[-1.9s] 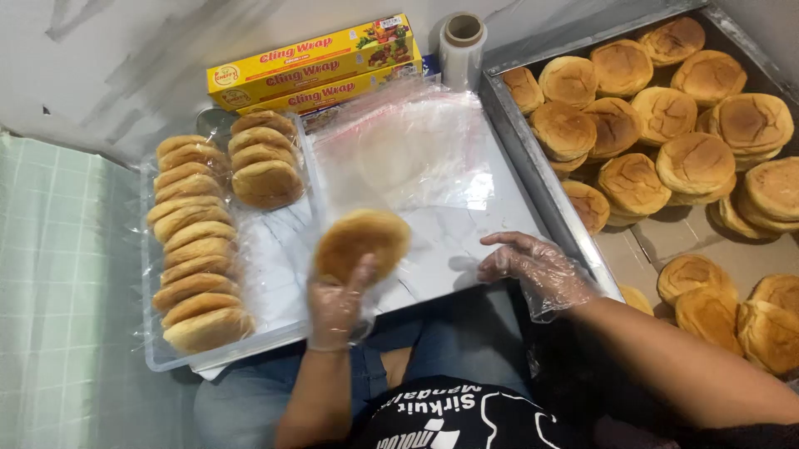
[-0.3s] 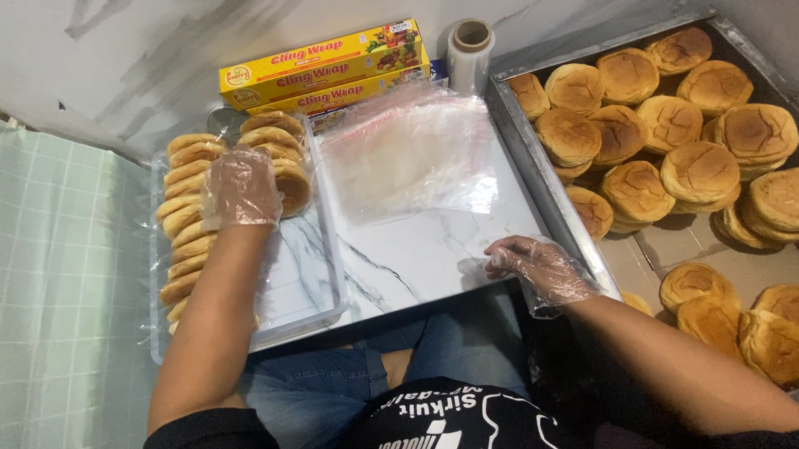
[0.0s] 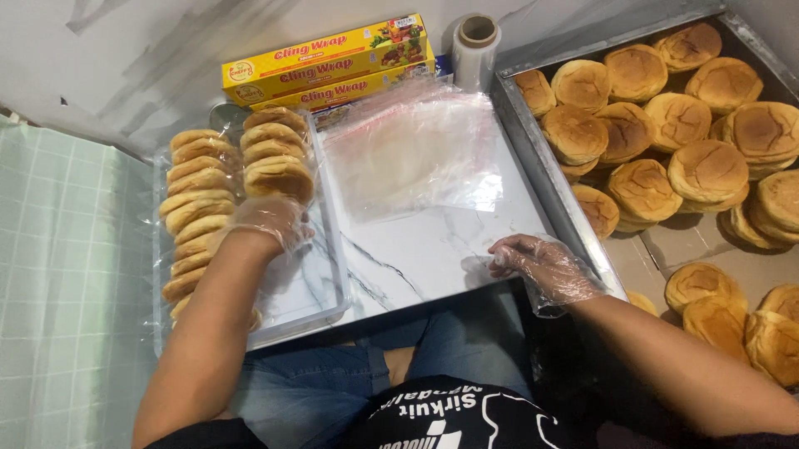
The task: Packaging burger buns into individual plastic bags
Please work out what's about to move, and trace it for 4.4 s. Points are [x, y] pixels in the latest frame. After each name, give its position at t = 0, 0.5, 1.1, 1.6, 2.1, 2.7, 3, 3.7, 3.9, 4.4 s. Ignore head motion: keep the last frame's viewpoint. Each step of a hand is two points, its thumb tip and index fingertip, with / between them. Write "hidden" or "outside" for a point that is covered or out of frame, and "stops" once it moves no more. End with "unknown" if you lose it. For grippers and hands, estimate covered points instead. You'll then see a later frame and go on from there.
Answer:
left hand: [312, 225]/[295, 212] [321, 212]/[311, 195] [389, 199]/[376, 170] [387, 195]/[378, 175] [389, 197]/[377, 177] [385, 198]/[379, 188] [382, 187]/[372, 190] [376, 186]/[379, 178] [372, 189]/[385, 172] [392, 190]/[387, 183]

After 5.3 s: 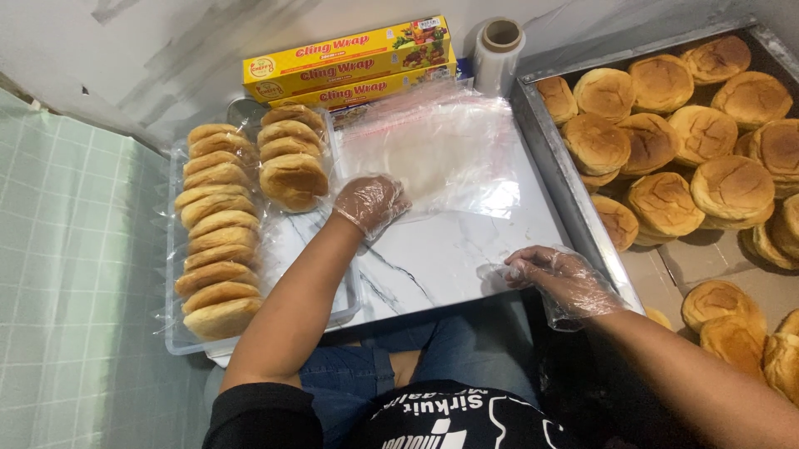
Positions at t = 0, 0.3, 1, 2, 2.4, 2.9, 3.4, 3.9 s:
clear plastic bag: hidden hidden [423, 159] [430, 116] [481, 268] [490, 283] [495, 255] [486, 272]
left hand: [406, 201]/[398, 197] [404, 197]/[397, 198] [404, 193]/[396, 197] [392, 169]/[393, 165] [502, 310]/[496, 309] [475, 291]/[431, 231] [447, 265]/[453, 258] [461, 277]/[470, 262]
right hand: [513, 261]/[505, 260] [515, 262]/[506, 261] [515, 263]/[506, 262] [554, 232]/[518, 229] [535, 271]/[515, 219] [515, 281]/[505, 250] [528, 251]/[533, 226] [502, 291]/[501, 264]

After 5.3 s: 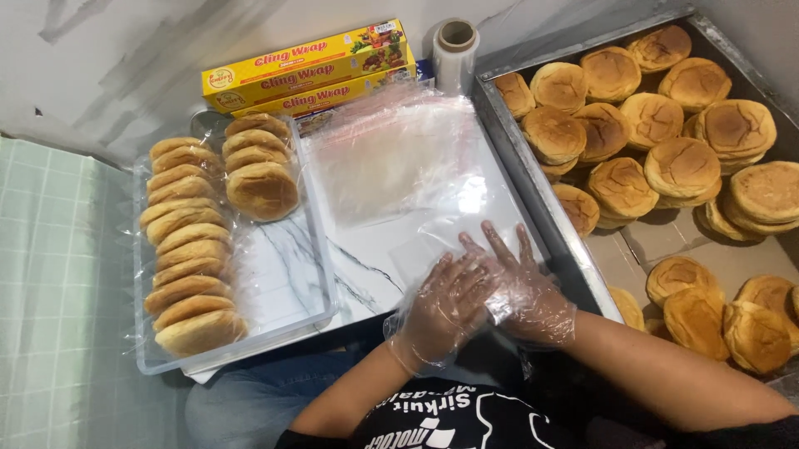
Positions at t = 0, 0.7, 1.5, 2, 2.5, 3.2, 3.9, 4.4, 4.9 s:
burger bun: [682, 282] [682, 282] [682, 282] [681, 269] [681, 258] [492, 272] [472, 240] [462, 233] [469, 252]
clear plastic bag: [449, 256] [430, 256] [401, 247] [392, 246] [390, 245] [410, 256] [445, 251] [451, 245] [459, 255]
left hand: [489, 307]/[501, 284] [436, 273]/[441, 244] [393, 248]/[396, 221] [384, 243]/[386, 215] [384, 243]/[386, 215] [420, 259]/[423, 226] [463, 276]/[470, 243] [496, 298]/[506, 266] [364, 259]/[336, 216]
right hand: [450, 313]/[445, 257] [463, 306]/[444, 292] [678, 279]/[673, 270] unknown

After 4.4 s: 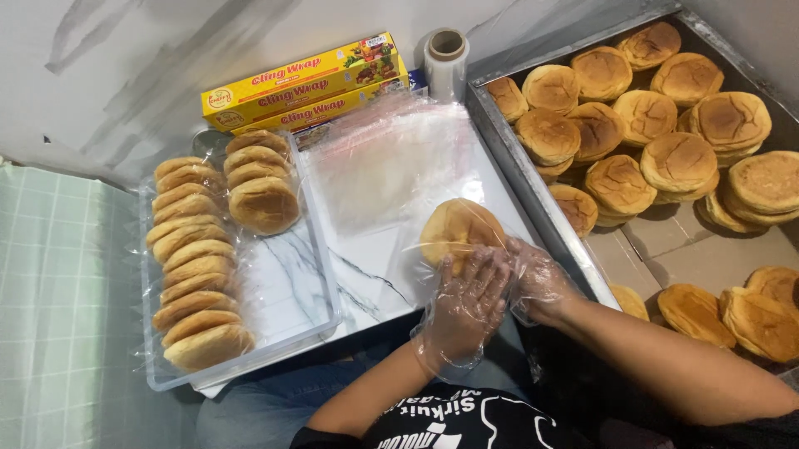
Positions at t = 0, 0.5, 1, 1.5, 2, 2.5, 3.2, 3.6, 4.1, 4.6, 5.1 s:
burger bun: [463, 237] [468, 256] [459, 278] [447, 268] [427, 261] [436, 257] [465, 285] [459, 273] [449, 268] [450, 272] [451, 274]
clear plastic bag: [454, 249] [463, 259] [459, 283] [451, 274] [435, 264] [439, 263] [461, 277] [456, 266] [450, 264] [451, 262] [452, 271]
left hand: [502, 301]/[510, 268] [368, 267]/[339, 226] [418, 258]/[434, 239] [435, 268]/[430, 243] [424, 265]/[421, 244] [431, 262]/[427, 241] [427, 255]/[427, 247] [414, 253]/[422, 258] [410, 253]/[410, 261] [405, 260]/[392, 254] [419, 287]/[418, 259]
right hand: [495, 256]/[490, 246] [492, 262]/[483, 246] [488, 272]/[478, 251] [485, 278]/[475, 239] [504, 243]/[507, 209] [474, 258]/[469, 235] [490, 239]/[480, 240] [497, 236]/[487, 236] [499, 238]/[489, 237] [502, 241]/[500, 213] [503, 254]/[480, 256]

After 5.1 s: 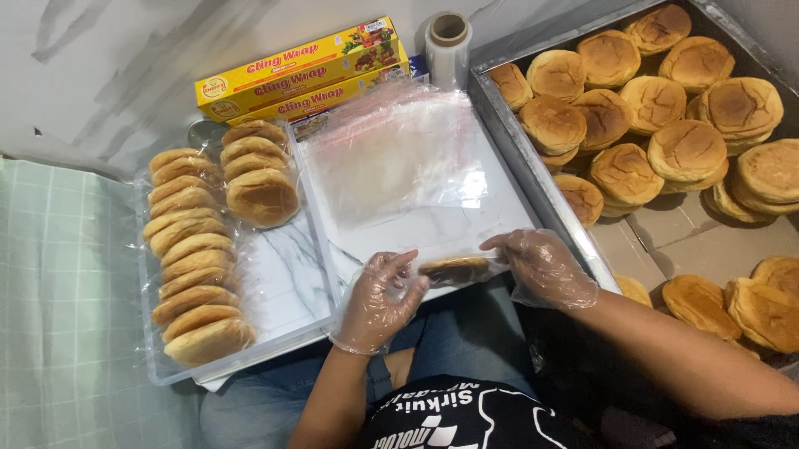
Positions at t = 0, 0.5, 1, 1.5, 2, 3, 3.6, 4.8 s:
burger bun: [453, 268] [454, 273] [460, 275] [452, 274] [459, 293] [398, 254] [236, 241] [266, 216]
clear plastic bag: [453, 264] [454, 271] [455, 271] [452, 274] [459, 291] [398, 254] [243, 234] [266, 216]
left hand: [420, 281]/[419, 252] [429, 282]/[421, 275] [436, 273]/[391, 228] [469, 270]/[465, 255] [469, 292]/[465, 265] [386, 242]/[391, 235] [252, 247]/[223, 228] [217, 147]/[215, 139]
right hand: [505, 246]/[482, 249] [492, 264]/[494, 245] [472, 285]/[462, 256] [473, 273]/[467, 258] [485, 258]/[479, 261] [477, 317]/[464, 304] [473, 290]/[463, 279] [478, 289]/[467, 277]

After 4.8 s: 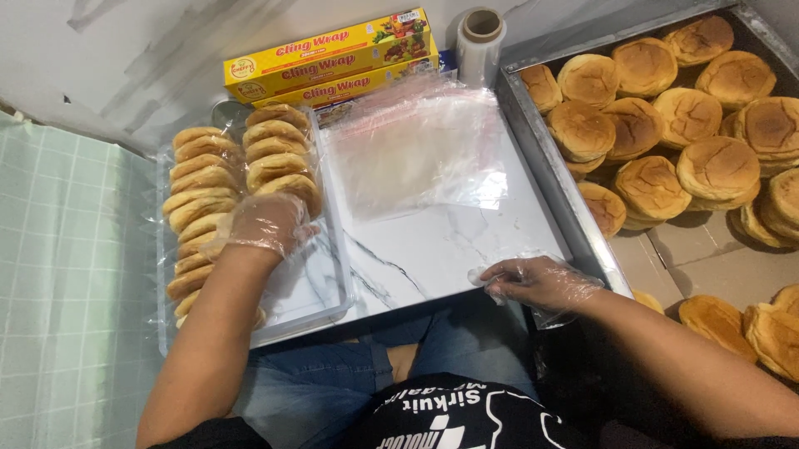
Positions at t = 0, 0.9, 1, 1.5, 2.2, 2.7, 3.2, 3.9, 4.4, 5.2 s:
clear plastic bag: hidden hidden hidden [417, 162] [381, 123] [487, 248] [477, 256] [473, 267] [480, 271] [476, 249]
left hand: [246, 124]/[244, 116] [394, 199]/[388, 173] [399, 202]/[391, 175] [390, 188]/[385, 191] [374, 153]/[367, 153] [495, 304]/[495, 289] [430, 251]/[436, 223] [458, 264]/[474, 255] [477, 278]/[491, 262] [505, 310]/[525, 286]
right hand: [491, 289]/[480, 276] [493, 288]/[483, 275] [494, 289]/[483, 275] [497, 284]/[484, 271] [504, 255]/[488, 250] [511, 246]/[495, 218] [501, 272]/[491, 245] [485, 283]/[483, 262] [478, 293]/[468, 279] [492, 283]/[478, 275]

